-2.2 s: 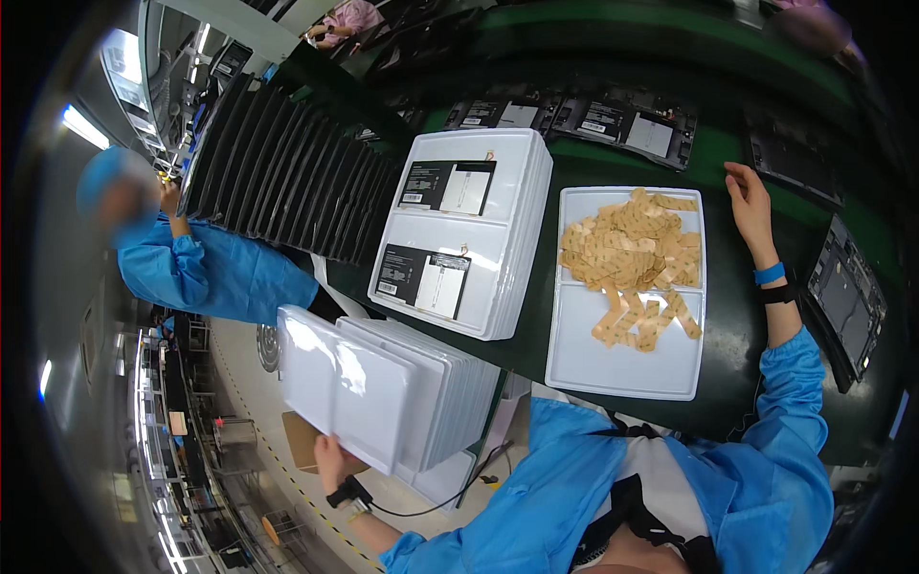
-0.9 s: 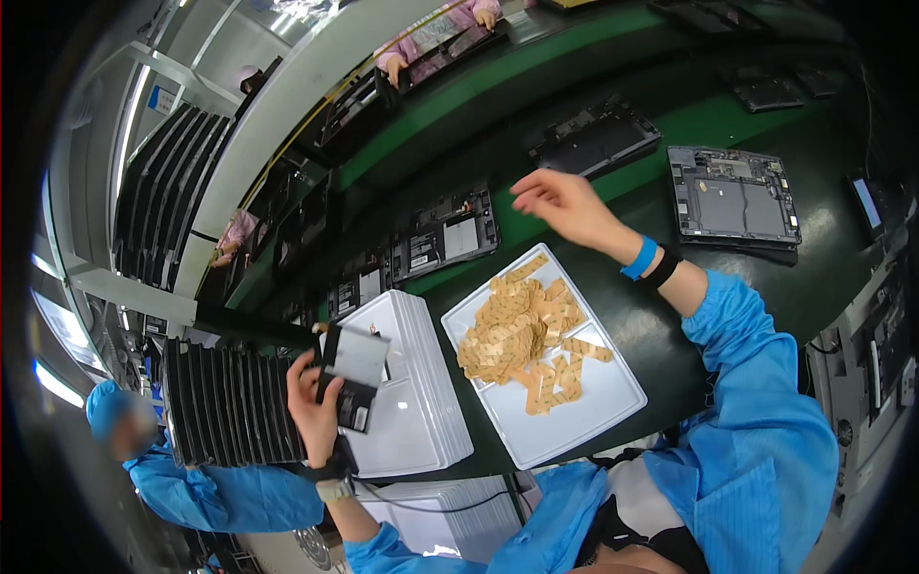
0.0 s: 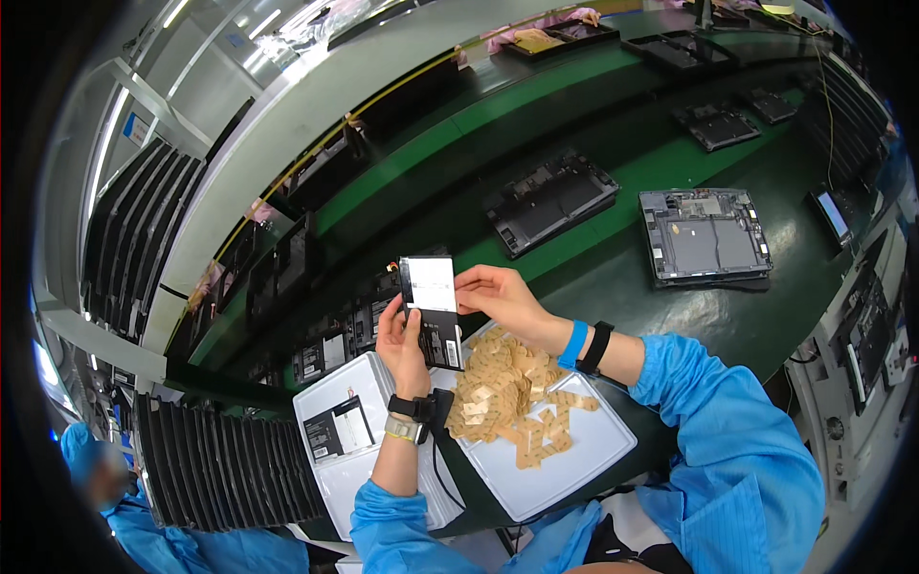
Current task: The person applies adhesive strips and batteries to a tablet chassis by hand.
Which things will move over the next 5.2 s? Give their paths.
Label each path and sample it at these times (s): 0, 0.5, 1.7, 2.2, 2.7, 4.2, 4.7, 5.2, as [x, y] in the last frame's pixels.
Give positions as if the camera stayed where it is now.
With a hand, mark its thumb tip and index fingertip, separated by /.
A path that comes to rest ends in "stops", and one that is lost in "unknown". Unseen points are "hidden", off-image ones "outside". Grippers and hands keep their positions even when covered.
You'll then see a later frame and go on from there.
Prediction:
black battery with white label: [432, 311] [433, 316] [387, 333] [406, 314] [526, 209] [491, 237] [486, 243] [481, 248]
tan adhesive backing strip: hidden [445, 298] [450, 316] hidden hidden hidden hidden hidden
left hand: [418, 313]/[402, 296] [433, 316]/[423, 289] [364, 323]/[384, 303] [427, 307]/[385, 282] [531, 249]/[504, 190] [488, 275]/[456, 216] [482, 281]/[455, 229] [473, 287]/[448, 234]
right hand: [458, 296]/[453, 289] [467, 295]/[463, 285] [472, 315]/[462, 308] [484, 277]/[477, 275] [583, 199]/[560, 168] [515, 214]/[504, 195] [511, 224]/[500, 205] [506, 255]/[495, 210]

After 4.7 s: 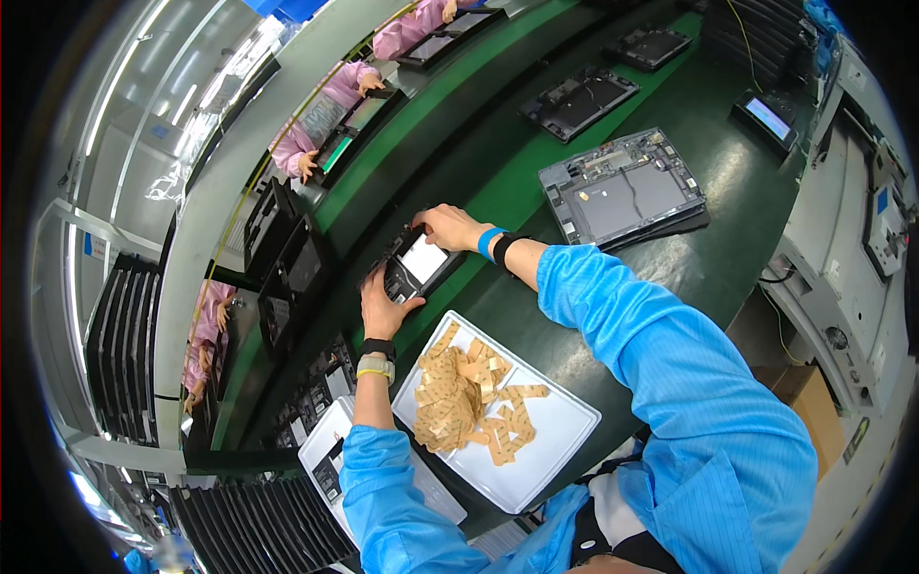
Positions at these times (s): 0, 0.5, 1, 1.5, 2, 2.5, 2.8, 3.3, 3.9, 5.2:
black battery with white label: [414, 267] [410, 273] [415, 286] [405, 297] [405, 300] [399, 305] [338, 372] stops
black battery with white label: [329, 474] [329, 474] [329, 474] [329, 474] [329, 474] [329, 474] [329, 474] [335, 468] [328, 389] [336, 347]
left hand: [422, 302]/[383, 263] [417, 310]/[380, 268] [421, 321]/[383, 281] [421, 317]/[387, 291] [411, 330]/[384, 301] [404, 334]/[379, 308] [349, 379]/[337, 358] [356, 478]/[326, 452] [318, 379]/[292, 351] [345, 320]/[321, 298]
right hand: [431, 242]/[416, 227] [435, 272]/[412, 233] [448, 293]/[424, 246] [432, 299]/[415, 264] [551, 303]/[502, 263] [58, 322]/[81, 263] [413, 414]/[361, 388] [434, 383]/[410, 379] [366, 345]/[346, 328] [383, 312]/[373, 300]

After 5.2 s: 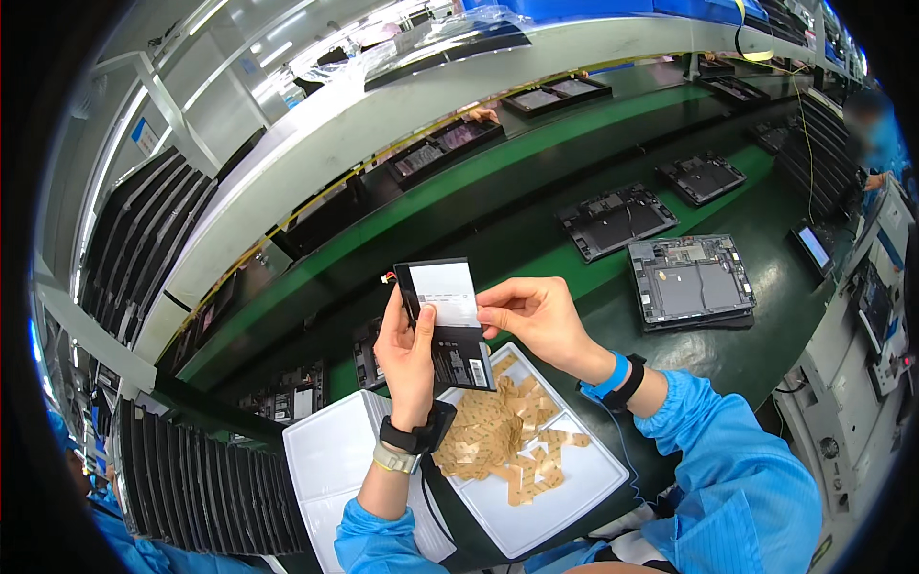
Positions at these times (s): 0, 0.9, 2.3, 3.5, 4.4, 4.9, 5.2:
black battery with white label: [447, 324] [424, 331] [343, 345] [519, 278] [555, 262] [521, 282] [520, 287]
left hand: [428, 310]/[403, 280] [417, 316]/[399, 291] [288, 326]/[317, 290] [512, 311]/[479, 240] [521, 299]/[513, 296] [508, 319]/[477, 270] [500, 322]/[474, 276]
right hand: [479, 314]/[471, 300] [468, 349]/[461, 337] [498, 332]/[491, 319] [510, 246]/[503, 229] [573, 234]/[573, 222] [540, 259]/[532, 243] [539, 278]/[531, 253]

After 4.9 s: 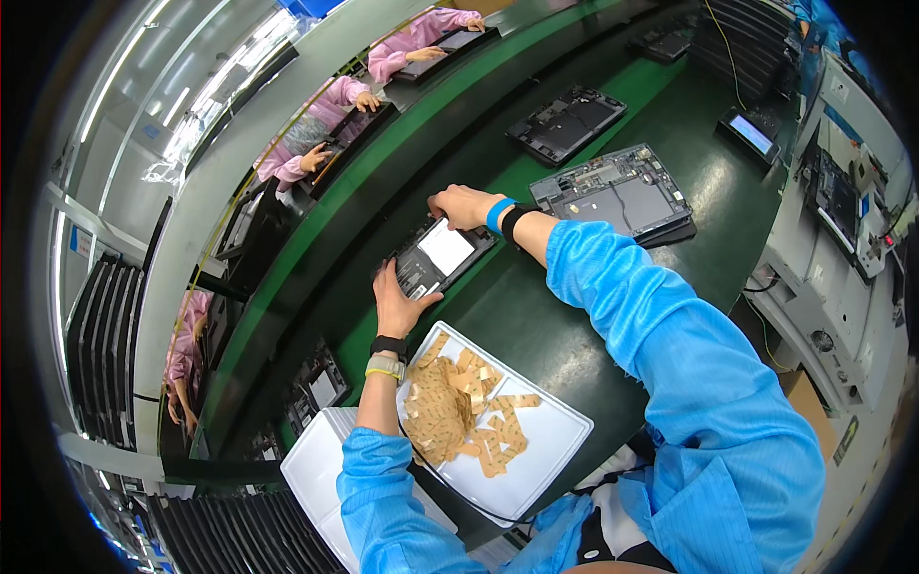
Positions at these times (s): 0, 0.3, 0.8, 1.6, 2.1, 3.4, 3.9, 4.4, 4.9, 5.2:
white plastic tray: [322, 485] [322, 485] [322, 485] [322, 485] [322, 485] [344, 498] [312, 561] outside outside outside
black battery with white label: [434, 258] [435, 263] [427, 274] [413, 284] [411, 285] [367, 333] stops
left hand: [439, 294]/[395, 257] [434, 299]/[396, 263] [424, 310]/[389, 274] [426, 313]/[396, 278] [417, 314]/[382, 284] [321, 526]/[312, 518] outside outside outside/[352, 560] [380, 543]/[344, 529]
right hand: [454, 225]/[442, 212] [458, 245]/[444, 222] [470, 277]/[434, 235] [429, 309]/[434, 256] [448, 275]/[455, 261] [475, 357]/[470, 349] [429, 394]/[431, 387] unknown

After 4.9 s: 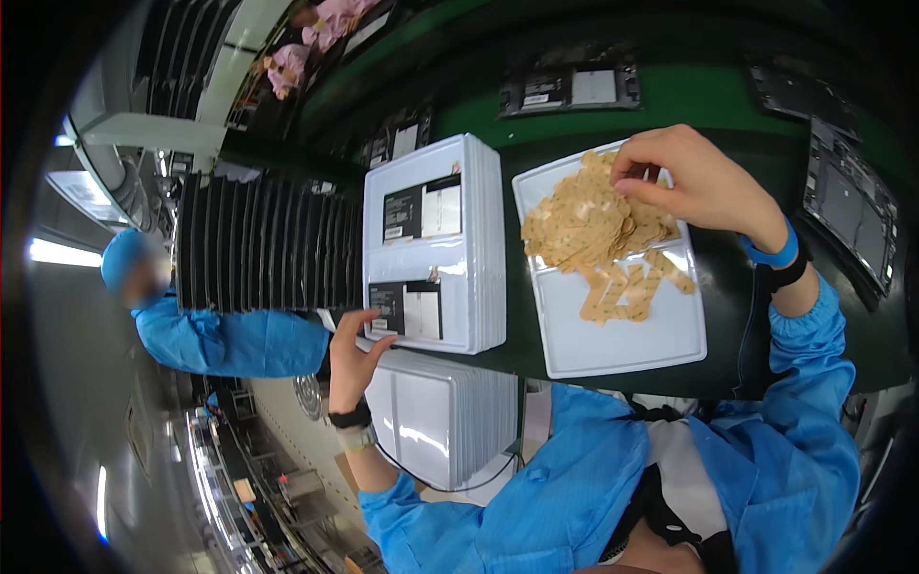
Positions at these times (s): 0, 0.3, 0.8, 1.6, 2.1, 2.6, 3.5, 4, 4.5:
black battery with white label: [405, 310] [412, 287] [570, 95] [609, 85] [596, 100] [591, 100] [549, 84] [552, 88] [527, 68]
tan adhesive backing strips: hidden hidden hidden hidden hidden [615, 77] [594, 99] [598, 110] hidden
left hand: [392, 342]/[374, 312] [418, 310]/[391, 276] [542, 91]/[539, 58] [589, 79]/[571, 47] [611, 98]/[579, 59] [584, 66]/[586, 57] [518, 56]/[536, 53] [512, 51]/[544, 47] [495, 35]/[531, 18]
right hand: [627, 187]/[625, 181] [629, 178]/[633, 172] [629, 72]/[612, 52] [633, 80]/[631, 70] [623, 96]/[620, 86] [646, 80]/[639, 71] [611, 134]/[604, 120] [614, 133]/[608, 122] [628, 165]/[624, 160]

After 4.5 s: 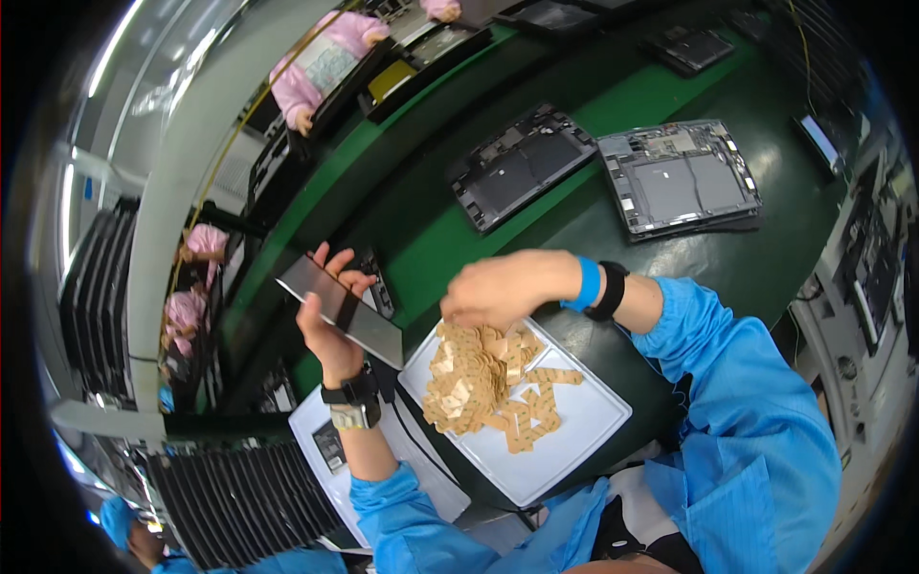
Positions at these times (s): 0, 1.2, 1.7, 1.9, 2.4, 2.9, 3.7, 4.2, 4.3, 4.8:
black battery with white label: [340, 310] [585, 104] [524, 161] [506, 195] [481, 220] [473, 230] [460, 243] [450, 257] [445, 263] [419, 278]
open black tablet chassis: [523, 166] [485, 206] [472, 216] [472, 216] [472, 216] [472, 216] [472, 216] [437, 239] [434, 243] [426, 248]
left hand: [304, 294]/[328, 245] [446, 268]/[450, 227] [469, 239]/[458, 205] [454, 241]/[429, 206] [464, 266]/[423, 210] [457, 272]/[422, 221] [446, 282]/[414, 232] [443, 282]/[404, 249] [440, 286]/[400, 254] [434, 313]/[407, 295]
right hand: [463, 327]/[461, 320] [539, 99]/[532, 78] [532, 142]/[531, 120] [511, 168]/[506, 144] [491, 197]/[482, 175] [505, 250]/[478, 186] [483, 262]/[470, 208] [485, 261]/[471, 227] [486, 272]/[472, 240] [470, 260]/[466, 227]

